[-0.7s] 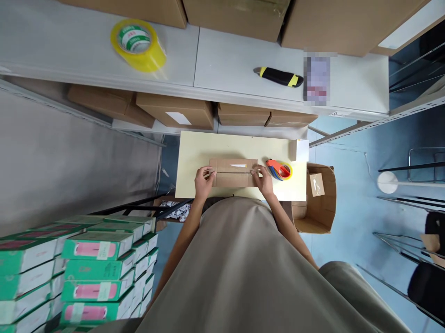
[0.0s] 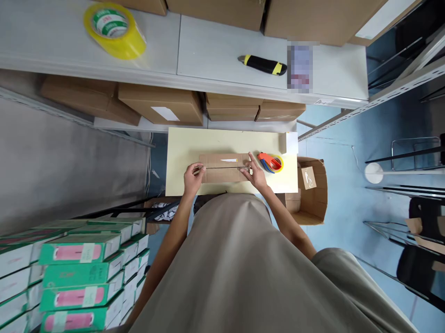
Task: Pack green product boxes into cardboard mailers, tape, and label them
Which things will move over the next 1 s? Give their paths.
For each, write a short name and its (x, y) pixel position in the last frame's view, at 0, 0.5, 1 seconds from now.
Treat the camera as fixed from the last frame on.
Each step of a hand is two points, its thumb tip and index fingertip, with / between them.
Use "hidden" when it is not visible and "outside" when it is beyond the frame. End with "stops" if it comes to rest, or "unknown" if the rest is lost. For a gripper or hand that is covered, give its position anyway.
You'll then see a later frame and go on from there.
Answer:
orange and blue tape dispenser with yellow tape: (270, 163) (271, 163) (258, 153)
left hand: (204, 167)/(202, 166) (207, 168)/(207, 166) (209, 172)/(210, 171)
right hand: (243, 168)/(244, 166) (263, 165)/(267, 163) (258, 156)/(262, 157)

